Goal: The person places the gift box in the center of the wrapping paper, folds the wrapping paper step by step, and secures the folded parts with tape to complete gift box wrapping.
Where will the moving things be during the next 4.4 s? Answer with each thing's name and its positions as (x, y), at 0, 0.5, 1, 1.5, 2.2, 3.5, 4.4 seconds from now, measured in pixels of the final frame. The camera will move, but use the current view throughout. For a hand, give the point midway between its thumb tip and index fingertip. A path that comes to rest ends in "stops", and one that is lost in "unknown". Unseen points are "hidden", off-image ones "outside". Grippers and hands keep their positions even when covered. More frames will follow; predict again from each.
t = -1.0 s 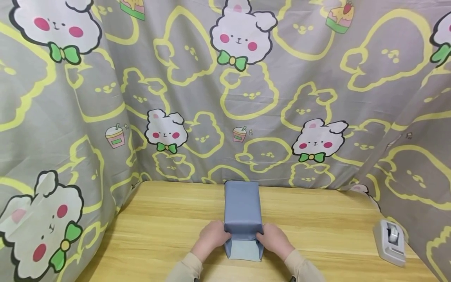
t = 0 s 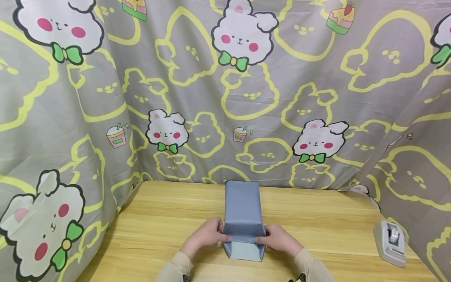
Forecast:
right hand: (258, 243) (258, 243) (264, 246) (241, 257) (232, 266) (246, 255) (263, 250)

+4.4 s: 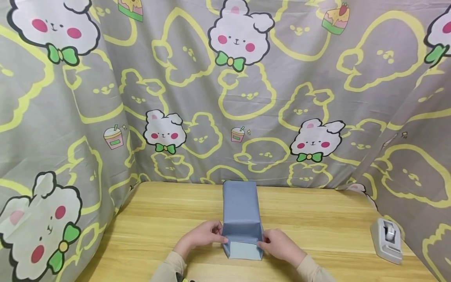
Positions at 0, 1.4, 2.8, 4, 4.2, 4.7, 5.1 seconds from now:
left hand: (224, 241) (234, 218) (243, 220) stops
right hand: (261, 249) (263, 237) (259, 236) (260, 238) (260, 238) (258, 238) (262, 241)

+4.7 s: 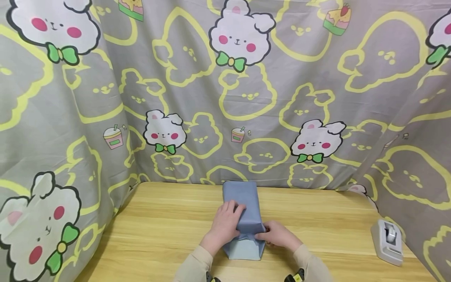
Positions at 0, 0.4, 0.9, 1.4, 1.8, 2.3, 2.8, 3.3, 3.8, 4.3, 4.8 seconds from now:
right hand: (258, 239) (263, 243) (265, 247) (264, 234) (257, 222) (251, 219) (247, 218) (249, 220) stops

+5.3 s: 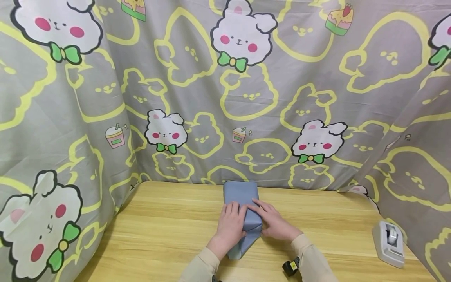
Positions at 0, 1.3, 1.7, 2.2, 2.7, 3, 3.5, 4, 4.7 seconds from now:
left hand: (247, 222) (247, 223) (246, 223) (245, 223) (226, 221) (231, 222) (236, 222) (239, 220) (239, 220)

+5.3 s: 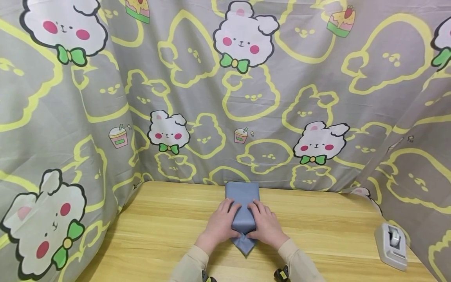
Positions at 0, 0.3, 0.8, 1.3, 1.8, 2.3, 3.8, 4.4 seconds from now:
left hand: (241, 222) (242, 222) (242, 221) (237, 221) (241, 221) (238, 222) (243, 228) (243, 253)

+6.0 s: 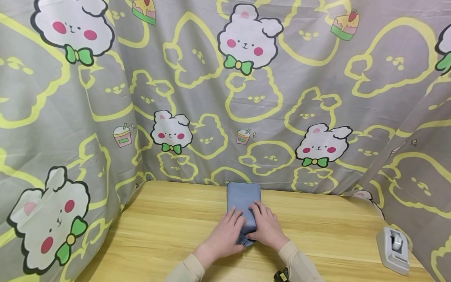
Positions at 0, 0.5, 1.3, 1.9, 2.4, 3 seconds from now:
left hand: (245, 239) (245, 247) (247, 229) (246, 225) (244, 220) (244, 219)

